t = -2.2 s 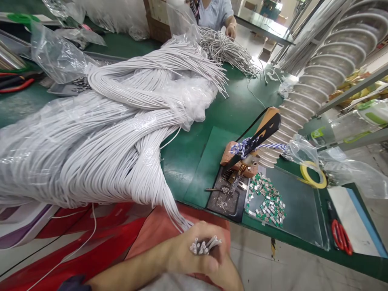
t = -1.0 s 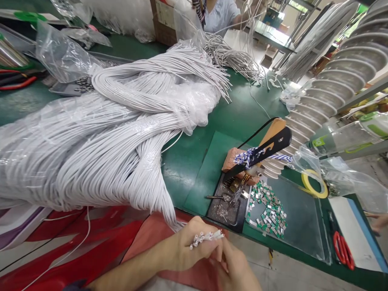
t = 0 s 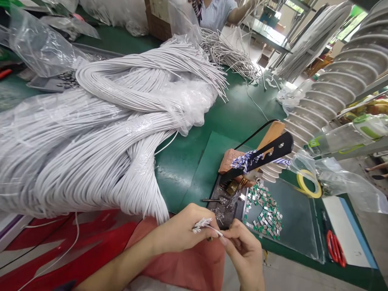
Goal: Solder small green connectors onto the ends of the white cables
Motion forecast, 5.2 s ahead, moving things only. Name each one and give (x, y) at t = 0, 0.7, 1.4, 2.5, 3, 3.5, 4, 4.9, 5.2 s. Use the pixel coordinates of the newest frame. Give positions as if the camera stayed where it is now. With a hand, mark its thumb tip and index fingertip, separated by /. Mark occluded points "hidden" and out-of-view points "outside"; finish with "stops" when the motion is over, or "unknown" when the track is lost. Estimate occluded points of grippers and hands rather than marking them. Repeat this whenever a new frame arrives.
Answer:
bunch of white cables: (201, 226) (200, 226) (200, 225) (199, 217) (202, 215) (206, 216) (205, 217) (202, 221) (203, 224)
small green connector: hidden hidden (263, 219) (219, 221) (221, 221) stops
left hand: (222, 234)/(216, 240) (222, 234)/(221, 240) (220, 233)/(222, 239) (214, 219)/(214, 229) (214, 216)/(214, 226) (218, 214)/(218, 223) (217, 213)/(217, 224) (217, 218)/(213, 231) (217, 218)/(213, 233)
right hand: (221, 239)/(217, 242) (251, 231)/(250, 219) (262, 219)/(263, 225) (222, 226)/(224, 228) (232, 225)/(229, 225) (228, 221)/(227, 228) (230, 219)/(228, 226) (223, 224)/(223, 220) (222, 224)/(221, 220)

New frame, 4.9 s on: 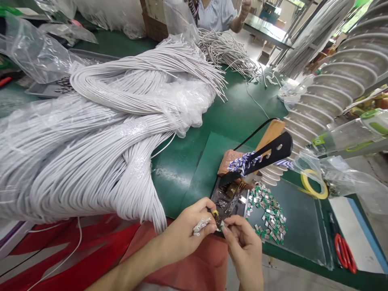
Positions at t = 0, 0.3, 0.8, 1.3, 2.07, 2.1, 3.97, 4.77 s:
bunch of white cables: (201, 226) (202, 230) (199, 227) (199, 224) (199, 221) (199, 222) (199, 253) (189, 243)
left hand: (216, 223)/(212, 237) (216, 224)/(212, 239) (214, 227)/(215, 235) (215, 220)/(214, 232) (216, 218)/(216, 230) (216, 218)/(216, 230) (223, 280)/(215, 280) (215, 244)/(209, 258)
right hand: (223, 229)/(223, 225) (222, 228)/(220, 224) (221, 226)/(220, 228) (228, 227)/(229, 236) (225, 227)/(225, 235) (225, 227)/(225, 235) (229, 272)/(227, 271) (216, 250)/(215, 252)

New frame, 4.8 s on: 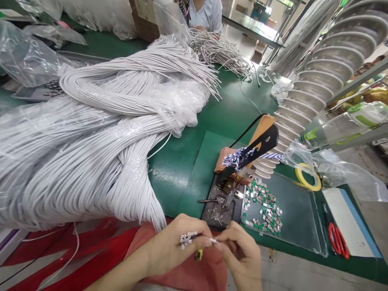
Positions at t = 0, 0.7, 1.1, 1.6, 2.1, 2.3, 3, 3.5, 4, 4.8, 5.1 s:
bunch of white cables: (188, 239) (195, 223) (194, 222) (194, 221) (194, 222) (194, 222) (196, 223) (197, 224) (200, 222) (199, 223) (197, 219)
small green connector: hidden hidden hidden (265, 214) (270, 215) (238, 224) (217, 221) stops
left hand: (214, 238)/(208, 253) (216, 232)/(211, 240) (217, 234)/(218, 236) (216, 234)/(218, 236) (214, 231)/(217, 235) (215, 229)/(216, 234) (212, 220)/(213, 230) (211, 217)/(212, 228) (213, 216)/(214, 225) (215, 215)/(218, 226) (212, 213)/(213, 226)
right hand: (215, 244)/(214, 246) (217, 236)/(216, 243) (224, 233)/(223, 244) (266, 212)/(267, 218) (271, 215)/(272, 218) (243, 226)/(244, 229) (220, 226)/(219, 222) (235, 225)/(228, 227) (225, 222)/(225, 229) stops

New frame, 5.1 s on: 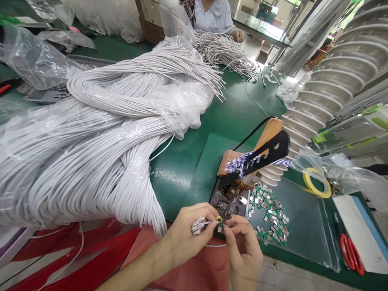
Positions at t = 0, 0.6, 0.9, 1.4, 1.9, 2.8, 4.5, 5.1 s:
bunch of white cables: (198, 226) (197, 227) (201, 232) (201, 231) (200, 227) (201, 230) (205, 275) (190, 255)
left hand: (214, 219)/(215, 234) (216, 224)/(218, 233) (217, 224)/(217, 237) (216, 224)/(217, 235) (215, 222)/(213, 234) (216, 223)/(216, 235) outside (219, 255)/(212, 272)
right hand: (229, 228)/(228, 237) (226, 225)/(223, 229) (227, 225)/(228, 225) (227, 224)/(226, 224) (235, 226)/(235, 231) (226, 231)/(225, 232) (208, 280)/(206, 283) (218, 257)/(215, 260)

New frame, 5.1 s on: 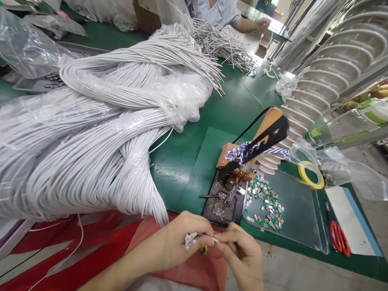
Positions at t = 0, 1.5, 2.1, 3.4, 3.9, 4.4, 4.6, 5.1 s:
bunch of white cables: (191, 240) (197, 216) (196, 215) (201, 215) (201, 214) (197, 215) (197, 215) (200, 218)
small green connector: hidden (257, 214) (219, 216) (222, 214) (222, 214) (218, 215) (219, 216) (223, 214)
left hand: (218, 239)/(212, 255) (218, 221)/(220, 227) (214, 215)/(215, 225) (216, 210)/(217, 221) (216, 210)/(215, 221) (212, 210)/(211, 221) (214, 211)/(213, 222) (215, 213)/(214, 225)
right hand: (217, 242)/(214, 244) (258, 211)/(259, 214) (221, 222)/(219, 222) (226, 215)/(226, 220) (225, 215)/(225, 221) (232, 217)/(233, 223) (222, 218)/(223, 219) (225, 216)/(225, 216)

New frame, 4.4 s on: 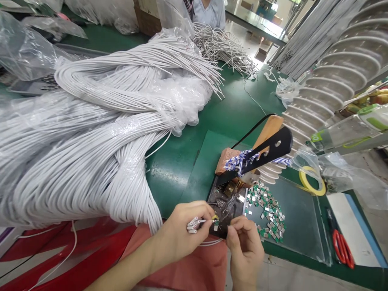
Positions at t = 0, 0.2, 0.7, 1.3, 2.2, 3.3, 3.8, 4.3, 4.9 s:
bunch of white cables: (194, 226) (195, 226) (197, 229) (194, 223) (189, 219) (192, 268) (196, 258) (193, 255) (203, 248)
small green connector: (216, 226) (217, 226) (222, 224) (219, 220) (216, 216) hidden hidden hidden hidden
left hand: (210, 220)/(209, 232) (212, 221)/(211, 233) (214, 223)/(212, 236) (215, 220)/(210, 234) (211, 216)/(207, 231) outside (218, 287)/(219, 263) (210, 261)/(209, 283) (215, 256)/(210, 271)
right hand: (231, 227)/(232, 234) (221, 228)/(222, 229) (224, 226)/(223, 226) (234, 225)/(231, 232) (227, 231)/(225, 229) unknown

